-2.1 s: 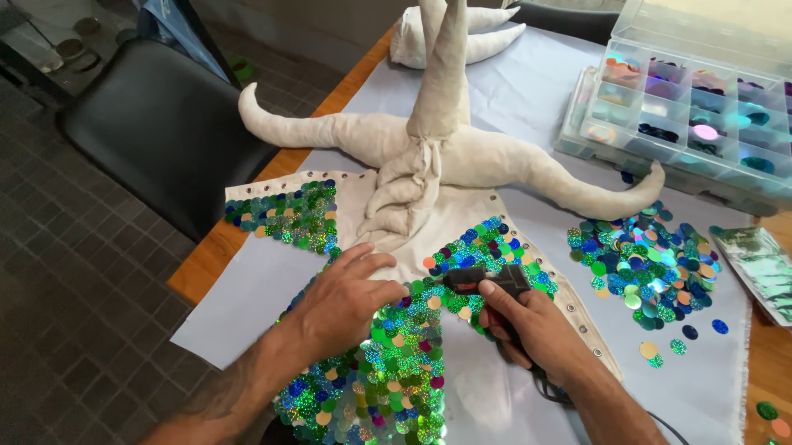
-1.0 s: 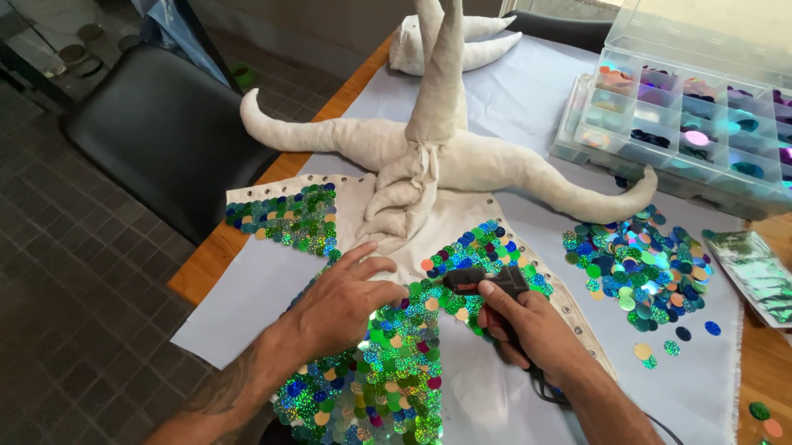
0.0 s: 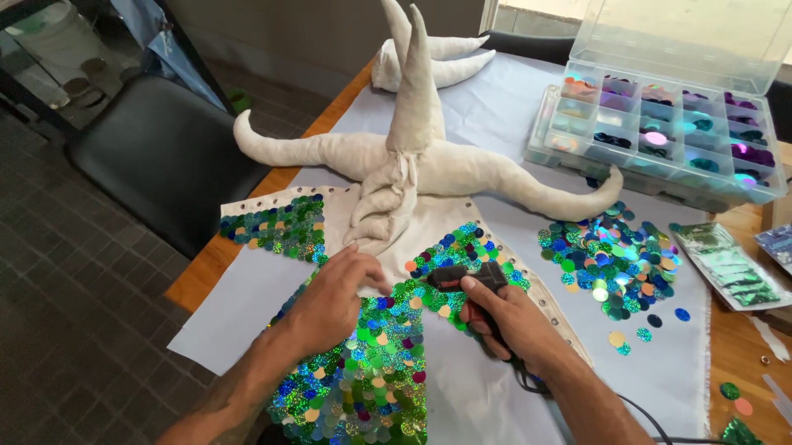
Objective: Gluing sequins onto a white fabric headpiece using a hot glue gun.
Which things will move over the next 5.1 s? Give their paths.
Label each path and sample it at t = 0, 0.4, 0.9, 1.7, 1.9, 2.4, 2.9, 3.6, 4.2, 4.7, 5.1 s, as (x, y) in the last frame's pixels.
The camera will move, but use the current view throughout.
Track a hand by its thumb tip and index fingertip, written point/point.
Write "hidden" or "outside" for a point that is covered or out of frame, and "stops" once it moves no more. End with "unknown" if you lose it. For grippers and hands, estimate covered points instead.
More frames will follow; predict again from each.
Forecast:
black hot glue gun: (479, 281) (597, 249) outside outside outside (582, 258) (424, 277) (408, 269) (409, 270) (447, 272) (451, 272)
green sequin: hidden hidden hidden hidden hidden (429, 258) (359, 294) (355, 280) (357, 278) (370, 285) hidden
left hand: (349, 295)/(378, 278) (416, 276)/(421, 254) (536, 263)/(546, 249) (560, 256)/(554, 249) (551, 254)/(561, 232) (420, 263)/(422, 260) (352, 294)/(353, 294) (352, 277)/(348, 276) (352, 278)/(352, 273) (361, 281)/(359, 265) (369, 285)/(366, 265)
right hand: (469, 279)/(482, 324) (607, 247)/(556, 256) outside outside outside/(786, 252) (582, 254)/(549, 289) (409, 285)/(432, 311) (393, 282)/(436, 308) (394, 283)/(442, 307) (435, 274)/(447, 318) (443, 273)/(451, 317)

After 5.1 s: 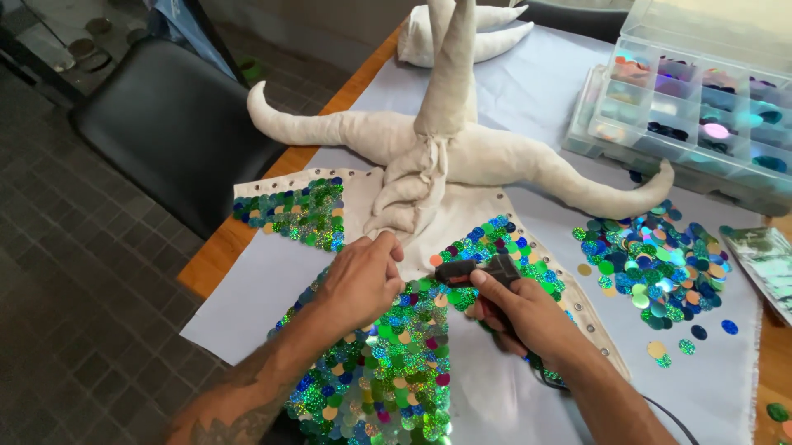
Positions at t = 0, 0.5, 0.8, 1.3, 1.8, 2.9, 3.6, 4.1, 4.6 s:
black hot glue gun: (488, 273) (489, 275) (495, 277) (498, 276) (498, 278) (529, 285) outside outside outside
left hand: (396, 282)/(394, 260) (400, 284)/(396, 251) (385, 278)/(392, 271) (385, 307)/(403, 291) (385, 322)/(401, 291) (234, 330)/(232, 323) (391, 308)/(402, 279) (255, 219)/(270, 199) unknown
right hand: (478, 274)/(485, 320) (480, 275)/(479, 322) (484, 276)/(495, 326) (487, 274)/(499, 324) (490, 278)/(494, 324) (522, 278)/(515, 324) outside/(714, 332) outside outside

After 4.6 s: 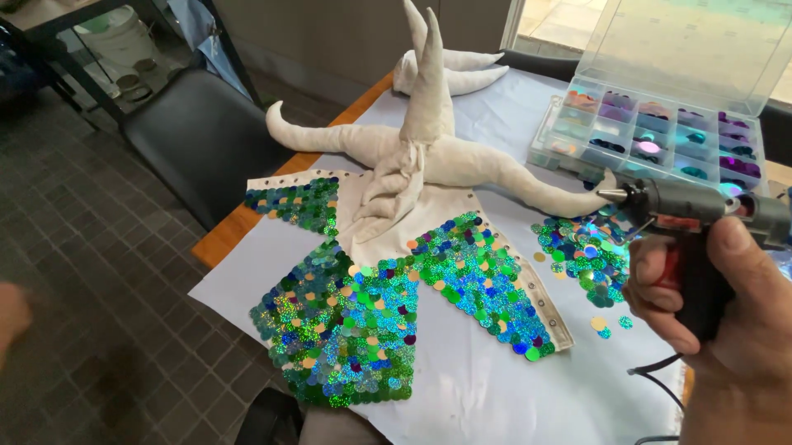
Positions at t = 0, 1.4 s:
black hot glue gun: (702, 226) (679, 233)
right hand: (732, 232)/(652, 274) (709, 234)/(636, 242)

